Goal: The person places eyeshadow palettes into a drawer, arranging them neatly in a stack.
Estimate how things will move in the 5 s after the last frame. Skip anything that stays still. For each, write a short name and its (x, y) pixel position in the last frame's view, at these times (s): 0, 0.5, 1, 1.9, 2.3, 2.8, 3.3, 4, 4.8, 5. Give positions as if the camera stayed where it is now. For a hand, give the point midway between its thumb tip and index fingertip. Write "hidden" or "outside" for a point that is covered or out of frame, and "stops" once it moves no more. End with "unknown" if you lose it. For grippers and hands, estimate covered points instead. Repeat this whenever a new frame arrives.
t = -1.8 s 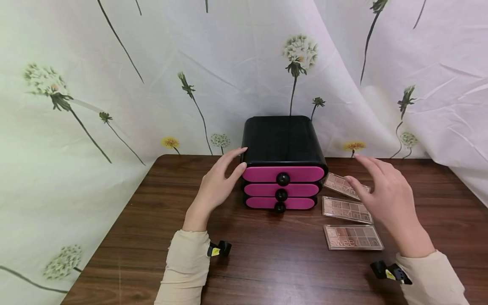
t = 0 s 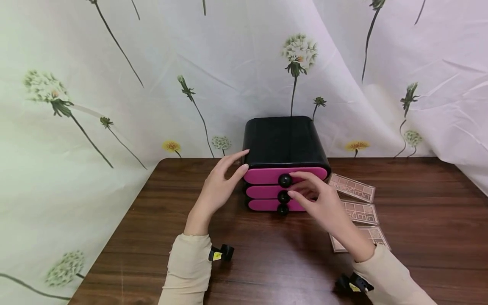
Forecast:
pink drawer with black knob: (285, 175) (285, 175) (285, 174) (286, 178) (286, 180) (286, 183) (287, 184) (288, 187) stops
right hand: (279, 184) (276, 182) (275, 182) (276, 190) (276, 195) (277, 200) (277, 204) (278, 212) (278, 220) (278, 221)

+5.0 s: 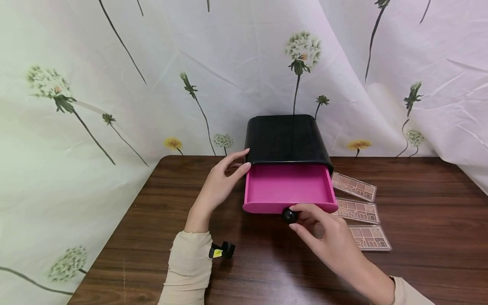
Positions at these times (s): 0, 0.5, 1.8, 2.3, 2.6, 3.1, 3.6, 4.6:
right hand: (280, 219) (282, 221) (335, 240) (350, 239) (356, 237) (357, 240) stops

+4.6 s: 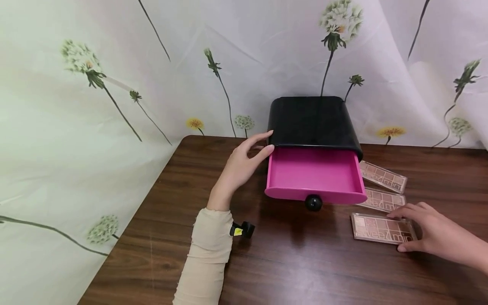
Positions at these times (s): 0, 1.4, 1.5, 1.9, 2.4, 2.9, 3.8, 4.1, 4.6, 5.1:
clear eyeshadow palette: (384, 230) (396, 211) (398, 210) (407, 204) (413, 193) (392, 184) (343, 174) (328, 173) (317, 174) (316, 174)
right hand: (381, 233) (397, 217) (399, 215) (405, 210) (410, 200) (392, 191) (342, 181) (330, 181) (317, 178) (315, 177)

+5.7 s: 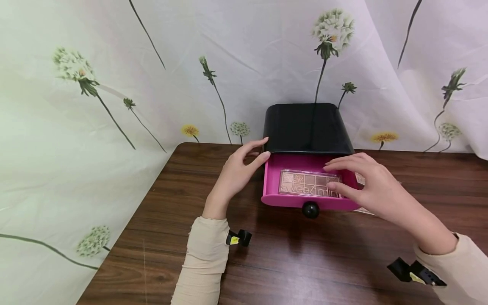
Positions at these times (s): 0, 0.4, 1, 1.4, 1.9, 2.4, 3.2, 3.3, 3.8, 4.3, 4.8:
clear eyeshadow palette: (375, 207) (375, 207) (375, 207) (375, 207) (375, 207) (375, 207) (375, 207) (375, 208) (377, 207) (388, 205) (400, 201)
right hand: (316, 179) (336, 175) (369, 192) (374, 202) (377, 205) (374, 210) (370, 210) (370, 210) (374, 208) (386, 210) (400, 209)

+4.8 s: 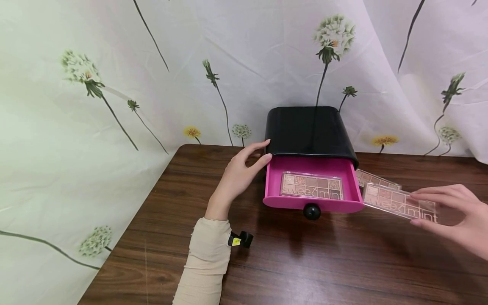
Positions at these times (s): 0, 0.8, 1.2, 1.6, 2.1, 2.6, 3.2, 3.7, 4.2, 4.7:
clear eyeshadow palette: (400, 203) (411, 197) (405, 194) (385, 190) (358, 186) (337, 183) (323, 182) (316, 182) stops
right hand: (400, 211) (411, 204) (408, 201) (385, 200) (361, 195) (340, 191) (324, 190) (315, 187) (317, 185) (341, 176)

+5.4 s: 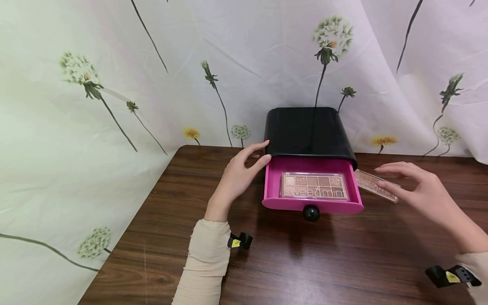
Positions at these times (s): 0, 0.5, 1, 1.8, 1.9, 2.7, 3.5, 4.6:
clear eyeshadow palette: (377, 186) (377, 186) (377, 186) (377, 184) (376, 184) (378, 186) (385, 182) (400, 188)
right hand: (368, 177) (375, 185) (375, 186) (369, 189) (368, 189) (371, 188) (384, 186) (403, 193)

